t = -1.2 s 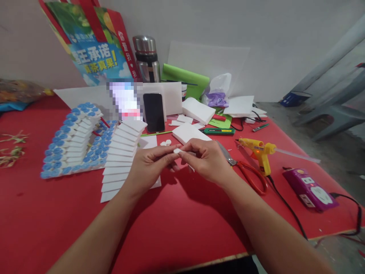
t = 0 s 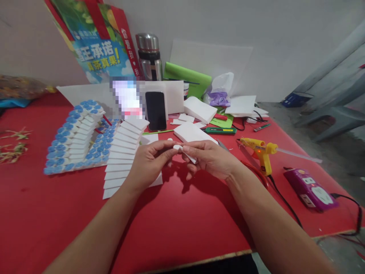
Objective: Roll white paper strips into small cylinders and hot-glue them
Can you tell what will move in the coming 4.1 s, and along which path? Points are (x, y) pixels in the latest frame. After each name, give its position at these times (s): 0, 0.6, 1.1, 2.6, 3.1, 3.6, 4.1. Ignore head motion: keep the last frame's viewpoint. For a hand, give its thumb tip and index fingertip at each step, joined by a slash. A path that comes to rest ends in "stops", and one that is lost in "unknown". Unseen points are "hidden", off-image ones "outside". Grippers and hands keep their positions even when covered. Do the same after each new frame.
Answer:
right hand: (182, 148)/(176, 152) (182, 151)/(184, 156) (182, 153)/(180, 159) (181, 153)/(179, 159) (180, 150)/(179, 156) (186, 140)/(176, 145) (180, 148)/(175, 148)

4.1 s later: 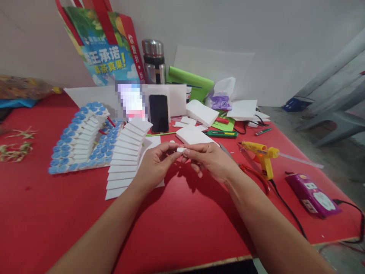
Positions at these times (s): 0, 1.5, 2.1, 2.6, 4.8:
yellow hot glue gun: (263, 152) (263, 152) (263, 152) (263, 152) (283, 139)
left hand: (185, 152)/(185, 150) (186, 156)/(185, 149) (187, 157)/(181, 154) (188, 158)/(183, 156) (179, 148)/(175, 147)
right hand: (183, 151)/(177, 150) (188, 157)/(184, 162) (183, 148)/(187, 154) (185, 155)/(188, 159) (261, 147)/(259, 147)

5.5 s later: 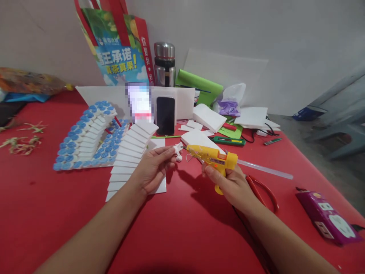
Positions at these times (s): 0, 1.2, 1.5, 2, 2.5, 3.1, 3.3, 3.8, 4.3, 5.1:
left hand: (179, 150)/(178, 150) (181, 152)/(178, 152) (181, 152)/(178, 153) (179, 150)/(177, 151) (186, 154)/(183, 151) stops
right hand: (206, 168)/(203, 174) (203, 168)/(199, 169) (206, 165)/(203, 165) (203, 166)/(198, 159) (205, 168)/(202, 170) (204, 168)/(198, 164) (205, 166)/(200, 164) (204, 168)/(198, 163) (204, 167)/(197, 158) (203, 168)/(197, 162)

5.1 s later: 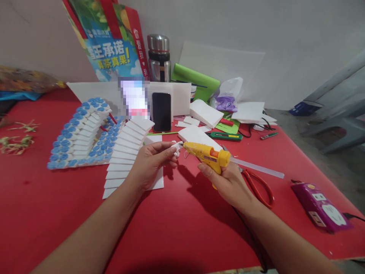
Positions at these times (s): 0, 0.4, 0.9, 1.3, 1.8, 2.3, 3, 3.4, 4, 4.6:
rolled white paper strip: (177, 146) (177, 144) (177, 146) (180, 148) (180, 152) (182, 153) (181, 152) (181, 152) (177, 151) (175, 149)
yellow hot glue gun: (209, 155) (211, 153) (254, 144) (258, 149) (262, 154) (268, 156) stops
left hand: (181, 148)/(178, 147) (180, 147)/(177, 146) (179, 148)/(176, 148) (182, 151)/(177, 148) (181, 154)/(178, 151) (183, 157)/(179, 154) (184, 155)/(183, 148) (185, 154)/(182, 150) (183, 153)/(176, 149) (182, 153)/(173, 150)
right hand: (199, 163)/(193, 157) (201, 160)/(197, 156) (240, 150)/(239, 159) unknown

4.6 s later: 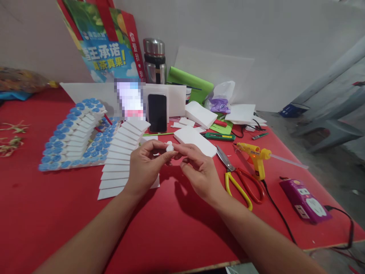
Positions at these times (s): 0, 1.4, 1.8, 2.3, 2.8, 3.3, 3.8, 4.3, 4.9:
right hand: (184, 165)/(169, 147) (186, 164)/(171, 151) (186, 164)/(174, 149) (182, 169)/(183, 131) (179, 173)/(182, 132) (183, 169)/(185, 130) (187, 165)/(190, 127) (186, 167)/(185, 130) (187, 164)/(189, 126)

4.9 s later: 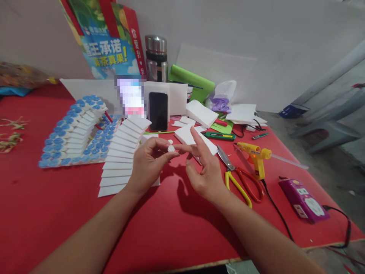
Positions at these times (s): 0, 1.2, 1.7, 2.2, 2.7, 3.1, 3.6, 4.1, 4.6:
rolled white paper strip: (171, 149) (175, 152) (177, 150) (177, 148) (175, 149) (174, 146) (174, 147) (170, 141) (170, 141)
scissors with yellow and red handles: (233, 171) (233, 171) (233, 171) (233, 171) (233, 173) (231, 177) (190, 164) (193, 165) (194, 165)
left hand: (178, 151)/(171, 150) (182, 155)/(180, 147) (181, 152)/(177, 145) (177, 149)/(173, 144) (173, 149)/(173, 143) (171, 149)/(171, 143) (177, 151)/(174, 144) (180, 151)/(179, 146) (179, 152)/(177, 147)
right hand: (188, 163)/(192, 125) (194, 142)/(194, 144) (199, 137)/(203, 155) (233, 163)/(234, 165) (240, 186)/(239, 177) (214, 181)/(224, 164) (178, 176)/(188, 159) (180, 173)/(188, 161) (183, 172)/(190, 164)

